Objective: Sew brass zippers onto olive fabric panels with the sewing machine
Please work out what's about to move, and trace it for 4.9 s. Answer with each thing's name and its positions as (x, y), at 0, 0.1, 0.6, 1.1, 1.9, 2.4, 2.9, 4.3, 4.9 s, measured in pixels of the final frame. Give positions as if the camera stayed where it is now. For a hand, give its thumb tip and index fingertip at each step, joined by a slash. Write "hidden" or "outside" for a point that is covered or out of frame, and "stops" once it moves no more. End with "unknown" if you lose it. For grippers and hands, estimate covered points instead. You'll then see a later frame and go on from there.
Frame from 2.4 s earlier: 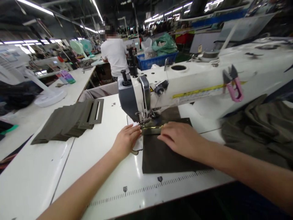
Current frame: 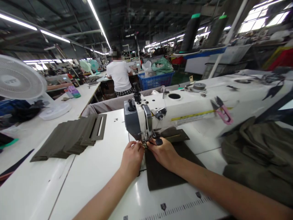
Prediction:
olive fabric panel with brass zipper: (168, 159) (168, 158) (154, 176) (151, 187) (164, 181) (176, 162) (172, 172) (171, 171) (170, 170)
left hand: (142, 148)/(145, 149) (141, 148)/(145, 148) (149, 171)/(155, 170) (148, 167)/(155, 166) (147, 152)/(152, 151) (142, 163)/(148, 163) (145, 171)/(152, 158) (143, 170)/(151, 153) (144, 167)/(152, 154)
right hand: (150, 147)/(147, 148) (151, 146)/(148, 147) (169, 183)/(168, 190) (165, 176)/(171, 189) outside/(133, 198) unknown

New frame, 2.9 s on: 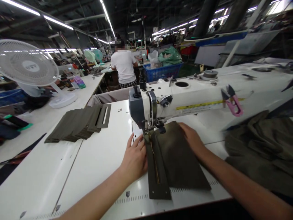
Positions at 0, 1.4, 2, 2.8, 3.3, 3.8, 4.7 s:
olive fabric panel with brass zipper: (172, 159) (171, 158) (170, 157) (170, 153) (169, 148) (166, 140) (165, 141)
left hand: (146, 156)/(153, 145) (144, 156)/(152, 142) (146, 153)/(154, 142) (148, 159)/(154, 152) (149, 155)/(154, 148) (147, 144)/(153, 140) (148, 149)/(153, 143)
right hand: (178, 125)/(172, 124) (155, 150)/(151, 138) (154, 149)/(150, 136) (160, 170)/(153, 156) (161, 179)/(152, 156) (156, 164)/(149, 146) (153, 131)/(154, 132)

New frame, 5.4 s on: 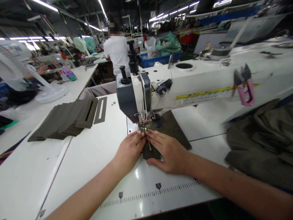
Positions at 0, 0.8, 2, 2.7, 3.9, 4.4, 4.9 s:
olive fabric panel with brass zipper: (164, 133) (160, 128) (157, 125) (156, 124) (167, 138) (164, 145) (170, 144)
left hand: (145, 145)/(148, 140) (144, 145)/(147, 142) (142, 134)/(143, 134) (140, 133)/(142, 135) (133, 139)/(135, 148) (179, 174)/(183, 154) (142, 144)/(147, 143)
right hand: (147, 162)/(145, 138) (153, 146)/(147, 141) (148, 132)/(144, 131) (147, 132)/(144, 132) unknown

